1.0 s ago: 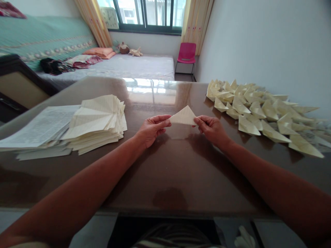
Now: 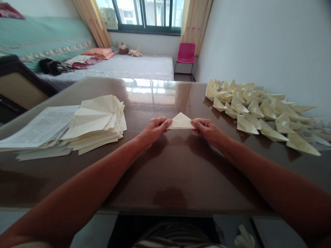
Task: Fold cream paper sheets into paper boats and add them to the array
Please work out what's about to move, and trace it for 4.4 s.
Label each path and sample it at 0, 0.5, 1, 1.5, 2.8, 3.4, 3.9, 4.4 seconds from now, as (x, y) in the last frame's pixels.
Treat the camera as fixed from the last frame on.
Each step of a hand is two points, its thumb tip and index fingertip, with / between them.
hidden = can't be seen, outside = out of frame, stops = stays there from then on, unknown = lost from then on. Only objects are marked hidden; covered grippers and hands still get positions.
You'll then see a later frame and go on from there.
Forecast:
folded cream paper: (181, 122) (180, 122) (180, 122) (183, 135) (185, 140) (179, 140) stops
left hand: (175, 121)/(166, 130) (173, 121)/(164, 129) (171, 118)/(164, 129) (181, 129)/(168, 137) (178, 138)/(177, 135) (172, 140)/(174, 137) (172, 143)/(173, 143) (176, 142)/(183, 139)
right hand: (191, 121)/(196, 130) (190, 121)/(196, 133) (190, 123)/(196, 135) (183, 144)/(179, 129) (187, 135)/(184, 129) (189, 136)/(185, 136) (191, 138)/(185, 140) (186, 139)/(185, 139)

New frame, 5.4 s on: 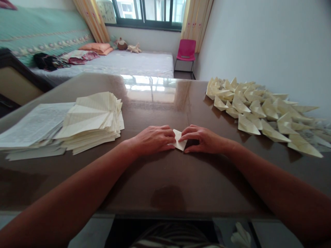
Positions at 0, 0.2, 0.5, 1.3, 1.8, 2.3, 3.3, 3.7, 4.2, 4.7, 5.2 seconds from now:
folded cream paper: (179, 141) (178, 139) (177, 139) (177, 140) (178, 140) (178, 139) (175, 136) (183, 133) (180, 138) stops
left hand: (175, 147)/(177, 145) (172, 144)/(173, 147) (170, 141)/(171, 144) (171, 135)/(173, 131) (171, 140)/(173, 139) (173, 137)/(171, 139) (173, 132)/(170, 133) (176, 133)/(176, 130) (174, 142)/(173, 144) (175, 135)/(173, 137) (176, 137)/(177, 134)
right hand: (187, 153)/(179, 144) (186, 149)/(179, 143) (185, 143)/(180, 142) (181, 133)/(181, 133) (190, 142)/(182, 136) (185, 137)/(186, 137) (181, 140)/(180, 135) (186, 135)/(185, 135) (186, 144)/(181, 143) (185, 135)/(183, 135) (183, 136)/(183, 135)

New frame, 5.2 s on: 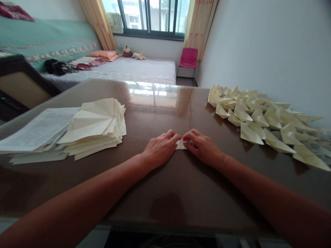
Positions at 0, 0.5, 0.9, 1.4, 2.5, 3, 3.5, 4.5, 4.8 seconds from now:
folded cream paper: (181, 145) (181, 144) (181, 144) (180, 143) (182, 137) (181, 139) (181, 147) stops
left hand: (178, 145)/(179, 142) (173, 151)/(173, 151) (170, 154)/(170, 157) (177, 148)/(173, 149) (176, 142)/(177, 136) (182, 140)/(181, 138) (179, 145)/(177, 146) (177, 145)/(178, 140) (177, 147)/(178, 145)
right hand: (185, 143)/(184, 142) (193, 153)/(188, 147) (195, 156)/(192, 154) (182, 152)/(181, 141) (187, 137)/(186, 141) (186, 139)/(180, 133) (182, 150)/(173, 140) (187, 146)/(184, 140) (187, 147)/(184, 146)

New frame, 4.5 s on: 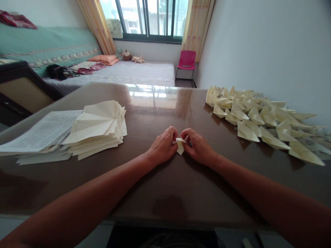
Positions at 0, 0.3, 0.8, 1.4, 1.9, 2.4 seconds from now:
left hand: (175, 144)/(176, 139) (175, 146)/(177, 144) (175, 149)/(176, 152) (171, 151)/(178, 153) (171, 148)/(172, 152) (173, 149)/(174, 149)
right hand: (185, 145)/(182, 139) (185, 146)/(182, 144) (188, 149)/(183, 149) (188, 156)/(177, 155) (188, 154)/(178, 155) (185, 147)/(176, 145)

